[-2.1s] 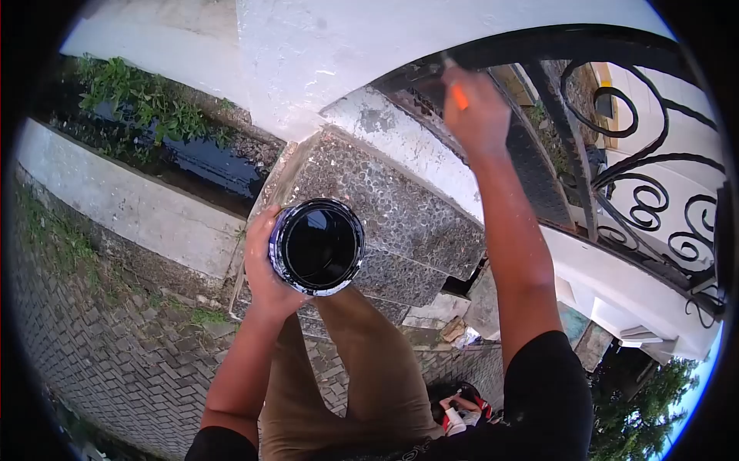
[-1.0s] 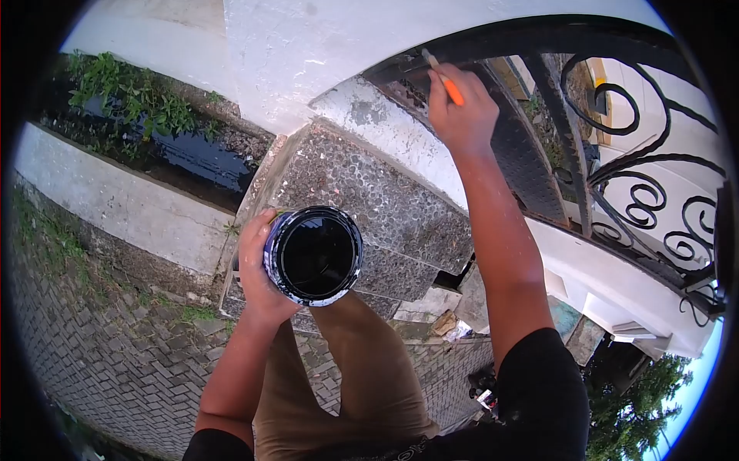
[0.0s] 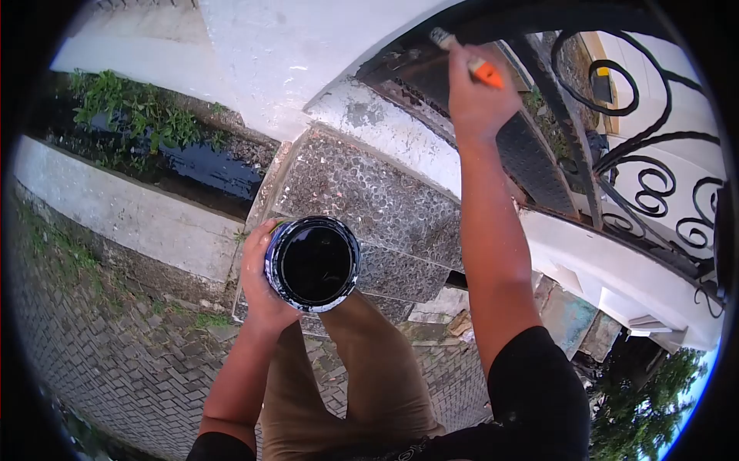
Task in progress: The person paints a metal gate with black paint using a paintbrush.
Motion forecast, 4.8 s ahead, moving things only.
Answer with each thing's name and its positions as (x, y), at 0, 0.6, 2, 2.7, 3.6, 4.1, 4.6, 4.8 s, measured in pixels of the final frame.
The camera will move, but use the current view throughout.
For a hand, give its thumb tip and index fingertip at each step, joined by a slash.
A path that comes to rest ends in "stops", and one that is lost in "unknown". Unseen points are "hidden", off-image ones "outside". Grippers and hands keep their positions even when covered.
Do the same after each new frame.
open can of black paint: (313, 264) (320, 276) (340, 414) outside (600, 433) (584, 447) outside hidden
paintbrush with orange-tipped handle: (460, 54) (409, 72) hidden (480, 373) (609, 409) (603, 416) hidden hidden
left hand: (328, 283)/(269, 234) (333, 300)/(280, 241) (365, 434)/(319, 388) outside (578, 440)/(608, 434) outside/(602, 449) unknown
right hand: (445, 48)/(460, 50) (400, 72)/(412, 73) (435, 401)/(438, 398) (474, 372)/(473, 369) (615, 408)/(618, 401) (606, 415)/(608, 411) unknown

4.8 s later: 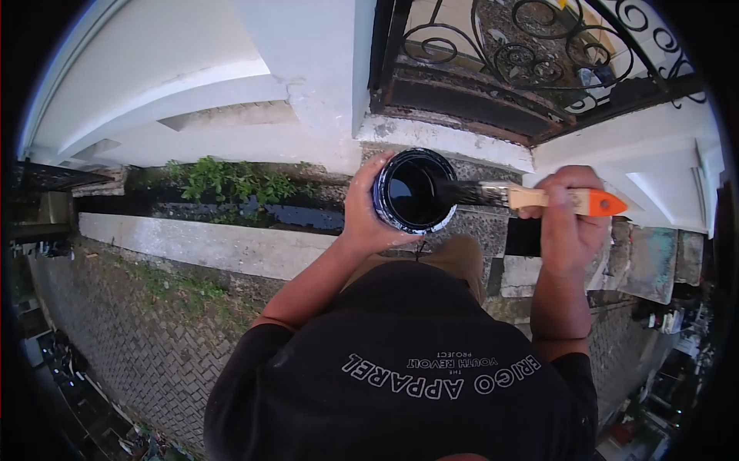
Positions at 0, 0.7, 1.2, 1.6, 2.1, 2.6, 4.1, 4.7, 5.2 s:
open can of black paint: (415, 191) (384, 183) (378, 185) (363, 172) (349, 156) (347, 184) (355, 187) (365, 203) (360, 202)
paintbrush with orange-tipped handle: (529, 197) (428, 163) (479, 162) (443, 186) (436, 124) (383, 94) (379, 100) (377, 122) (382, 122)
left hand: (424, 230)/(384, 159) (399, 214)/(349, 159) (395, 212)/(341, 164) (381, 200)/(326, 153) (373, 180)/(314, 148) (360, 191)/(323, 178) (347, 193)/(333, 184) (338, 202)/(343, 193) (339, 201)/(339, 192)
right hand: (555, 188)/(553, 180) (423, 156)/(426, 157) (494, 145)/(496, 143) (469, 198)/(458, 190) (456, 130)/(451, 124) (383, 95)/(383, 92) (378, 101)/(376, 99) (378, 124)/(378, 121) (379, 132)/(378, 127)

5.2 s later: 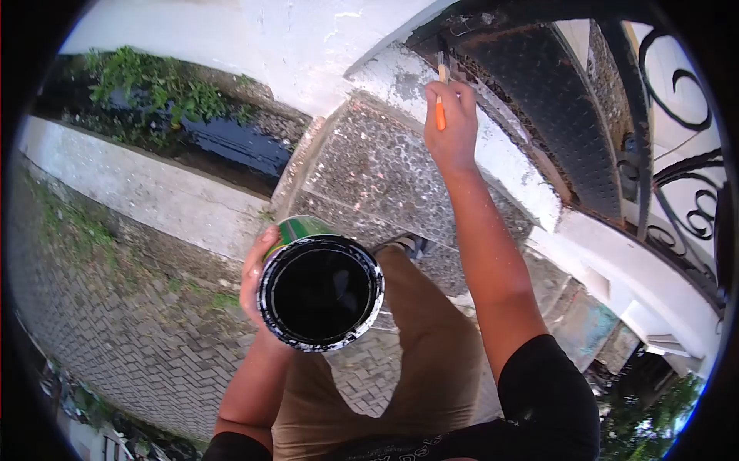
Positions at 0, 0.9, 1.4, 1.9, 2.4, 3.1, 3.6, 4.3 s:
open can of black paint: (319, 287) (347, 179) (349, 194) (352, 186) (359, 188) (363, 195) (368, 172) (365, 166)
paintbrush with orange-tipped handle: (442, 81) (416, 51) (427, 39) (402, 59) (414, 52) (402, 69) (438, 92) (397, 179)
left hand: (265, 273)/(268, 232) (371, 207)/(339, 159) (376, 222)/(365, 180) (371, 216)/(369, 180) (375, 212)/(369, 168) (382, 220)/(352, 162) (377, 212)/(333, 142) (371, 188)/(335, 140)
right hand: (423, 97)/(428, 88) (389, 74)/(395, 63) (402, 60)/(408, 50) (391, 76)/(394, 68) (396, 70)/(401, 63) (387, 84)/(390, 77) (434, 105)/(435, 98) (406, 187)/(405, 178)

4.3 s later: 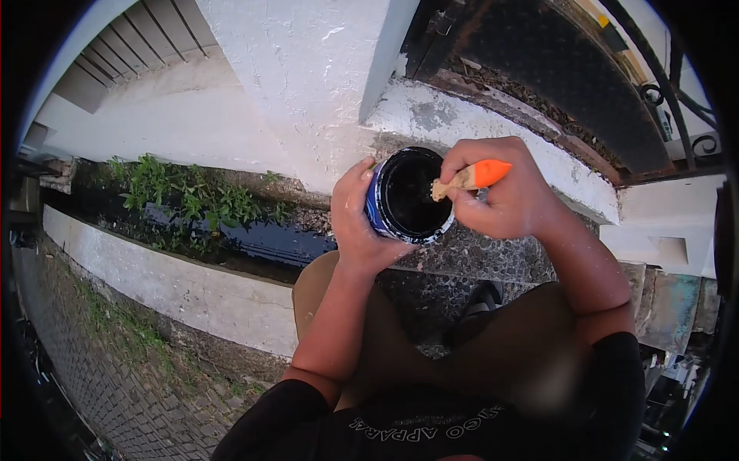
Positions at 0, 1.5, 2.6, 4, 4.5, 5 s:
open can of black paint: (411, 196) (383, 179) (389, 183) stops
paintbrush with orange-tipped handle: (453, 184) (423, 95) (441, 72) (425, 77) (412, 86) (425, 45)
left hand: (427, 226)/(365, 169) (410, 211)/(340, 163) (410, 217)/(344, 164) (411, 219)/(344, 165) (415, 220)/(342, 166) (415, 225)/(348, 165)
right hand: (467, 191)/(461, 179) (430, 105)/(427, 95) (441, 94)/(438, 86) (428, 91)/(423, 86) (420, 94)/(415, 90) (429, 56)/(423, 50)

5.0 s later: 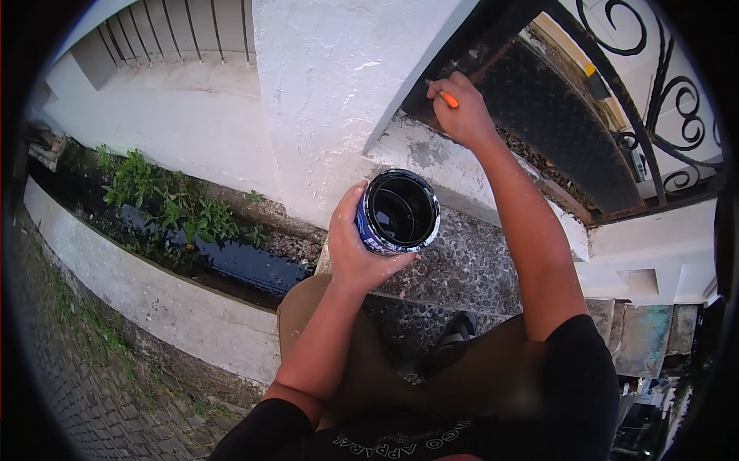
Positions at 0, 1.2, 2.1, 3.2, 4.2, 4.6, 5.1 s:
open can of black paint: (397, 212) (399, 213) (402, 217) (400, 214) (390, 196) (392, 186) (385, 195)
paintbrush with orange-tipped handle: (436, 90) (420, 142) (455, 114) (473, 195) (510, 137) (494, 83) (487, 59)
left hand: (412, 250)/(360, 188) (414, 252)/(361, 189) (414, 252)/(364, 191) (413, 249)/(368, 188) (413, 227)/(354, 174) (417, 216)/(358, 166) (409, 225)/(351, 176)
right hand: (438, 99)/(433, 94) (418, 157)/(416, 151) (458, 132)/(453, 124) (480, 195)/(472, 187) (531, 138)/(517, 131) (503, 76)/(497, 78) (481, 51)/(492, 65)

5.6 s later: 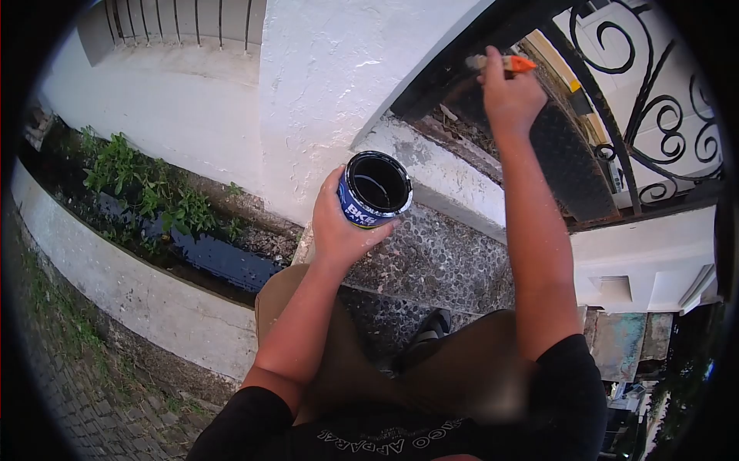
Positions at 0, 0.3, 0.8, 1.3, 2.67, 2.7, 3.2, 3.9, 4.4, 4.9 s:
paintbrush with orange-tipped handle: (487, 62) (487, 61) (476, 72) (438, 102) (517, 60) (516, 61) (500, 83) (498, 62) (484, 103) (451, 107)
right hand: (480, 52)/(485, 68) (479, 54)/(485, 67) (465, 68)/(472, 71) (432, 112)/(440, 110) (500, 60)/(505, 61) (501, 61)/(506, 61) (493, 79)/(498, 77) (496, 52)/(509, 71) (480, 100)/(483, 94) (441, 113)/(448, 103)

